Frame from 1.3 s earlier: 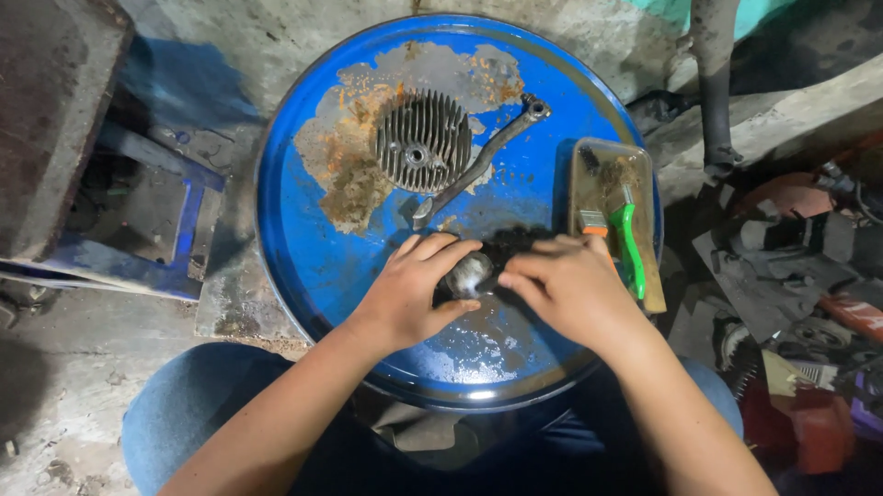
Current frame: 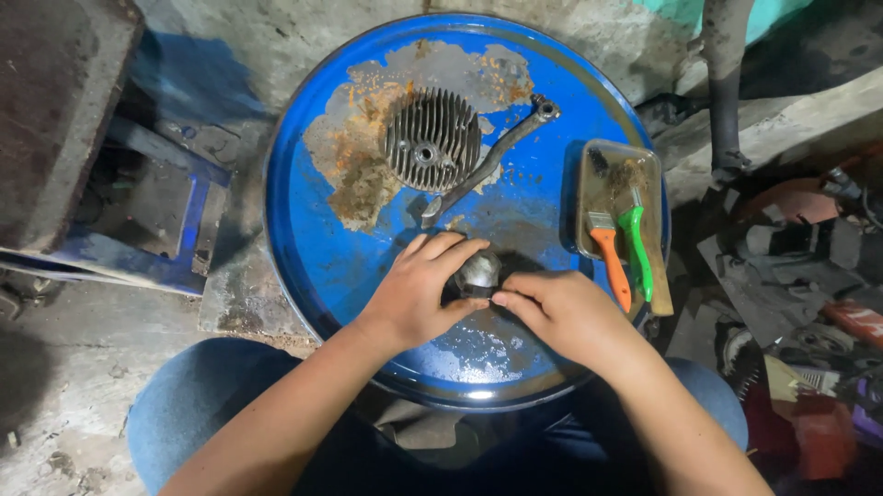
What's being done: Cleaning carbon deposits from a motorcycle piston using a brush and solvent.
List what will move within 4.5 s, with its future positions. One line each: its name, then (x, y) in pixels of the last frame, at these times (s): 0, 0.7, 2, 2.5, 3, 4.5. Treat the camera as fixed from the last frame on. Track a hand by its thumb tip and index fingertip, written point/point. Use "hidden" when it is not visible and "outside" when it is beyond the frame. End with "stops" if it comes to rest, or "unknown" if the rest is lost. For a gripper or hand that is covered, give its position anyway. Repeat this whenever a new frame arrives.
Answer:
small dark scraper blade: (480, 292) (494, 287) (498, 275) (498, 286) (485, 294) (497, 287)
right hand: (502, 300)/(503, 302) (508, 293)/(509, 295) (517, 285)/(519, 280) (511, 288)/(513, 283) (507, 304)/(508, 302) (508, 289)/(513, 286)

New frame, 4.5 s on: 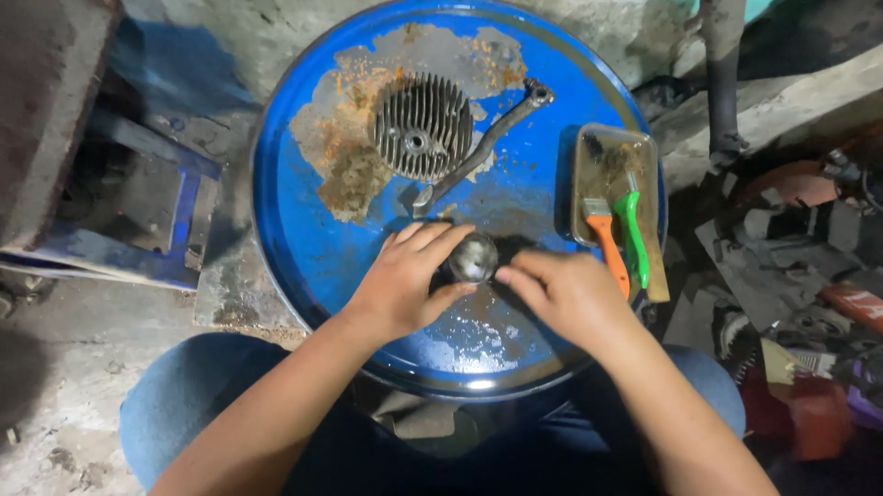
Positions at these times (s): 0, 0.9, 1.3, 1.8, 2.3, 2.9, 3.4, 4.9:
small dark scraper blade: (491, 276) (489, 269) (491, 273) (499, 267) (486, 278) (472, 284) (489, 265) (489, 255)

